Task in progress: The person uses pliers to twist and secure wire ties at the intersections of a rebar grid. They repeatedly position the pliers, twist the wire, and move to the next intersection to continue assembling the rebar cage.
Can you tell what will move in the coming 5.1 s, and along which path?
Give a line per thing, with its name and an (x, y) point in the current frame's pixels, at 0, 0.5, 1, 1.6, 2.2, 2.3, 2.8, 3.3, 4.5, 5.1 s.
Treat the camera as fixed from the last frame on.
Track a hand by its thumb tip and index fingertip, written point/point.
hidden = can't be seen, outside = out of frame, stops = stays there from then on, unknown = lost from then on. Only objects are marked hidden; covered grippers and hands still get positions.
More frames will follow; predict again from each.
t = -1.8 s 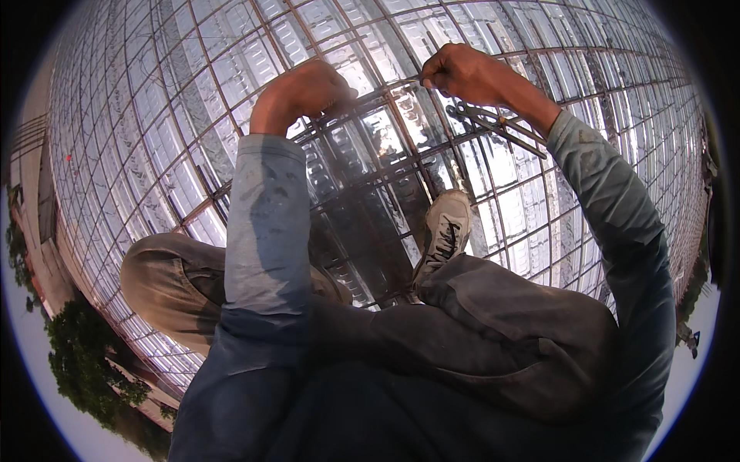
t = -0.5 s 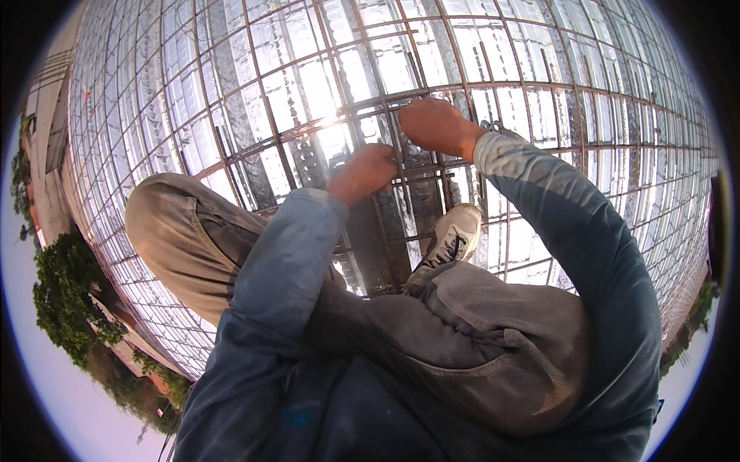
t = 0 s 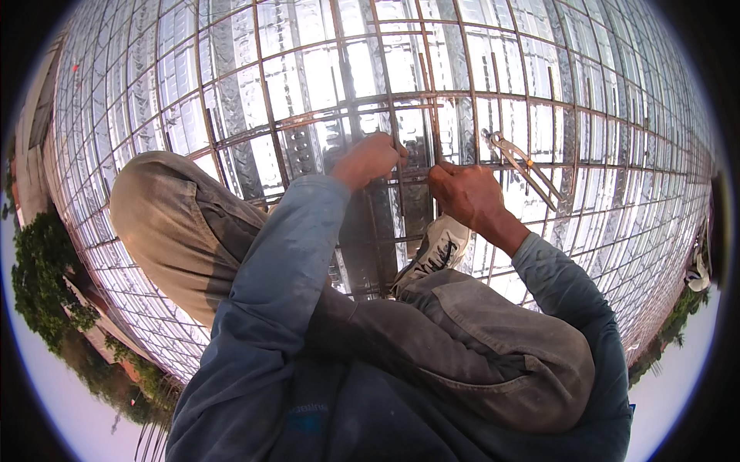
thin metal tie wire: (419, 172) (409, 183) (417, 175) (423, 172) (421, 177) (421, 180) (420, 177) (412, 175) (403, 181) (402, 175)
left hand: (388, 158)/(401, 157) (387, 160)/(398, 161) (386, 159)/(397, 160) (382, 157)/(397, 158) (387, 155)/(402, 157) (386, 155)/(401, 156) (386, 162)/(402, 153) (385, 161)/(385, 158) (381, 158)/(381, 159) (381, 160)/(379, 157)
right hand: (439, 188)/(442, 182) (429, 204)/(428, 197) (429, 174)/(432, 174) (429, 174)/(434, 173) (430, 191)/(423, 185) (429, 191)/(420, 183) (426, 187)/(427, 185) (418, 186)/(424, 186) (406, 196)/(410, 190) (411, 183)/(414, 179)

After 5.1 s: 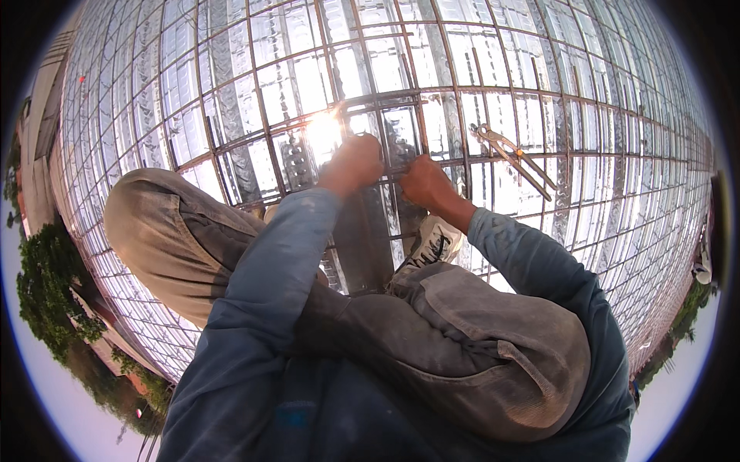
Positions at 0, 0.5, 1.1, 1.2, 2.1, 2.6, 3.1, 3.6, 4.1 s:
thin metal tie wire: (398, 174) (397, 182) (402, 178) (400, 180) (394, 187) (394, 175) (400, 176) (381, 176) (402, 179)
right hand: (407, 182)/(410, 179) (399, 183)/(395, 189) (404, 187)/(404, 193) (403, 194)/(407, 198) (400, 192)/(395, 198) (396, 196)/(398, 186) (405, 201)/(407, 194) (392, 203)/(392, 202) (403, 197)/(406, 197)

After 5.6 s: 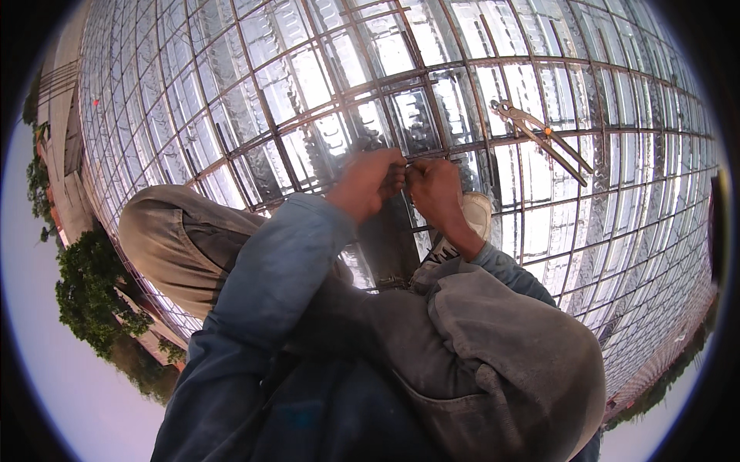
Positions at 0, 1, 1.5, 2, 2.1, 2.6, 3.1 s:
left hand: (402, 153)/(401, 159) (407, 179)/(405, 167) (399, 181)/(397, 167) (409, 182)/(404, 177) (407, 178)/(403, 174) (414, 173)/(410, 168) (400, 175)/(400, 169)
right hand: (411, 169)/(411, 176) (392, 165)/(420, 180) (408, 165)/(419, 164) (415, 165)/(417, 172) (416, 160)/(417, 168) (411, 162)/(415, 160) (402, 159)/(406, 154)

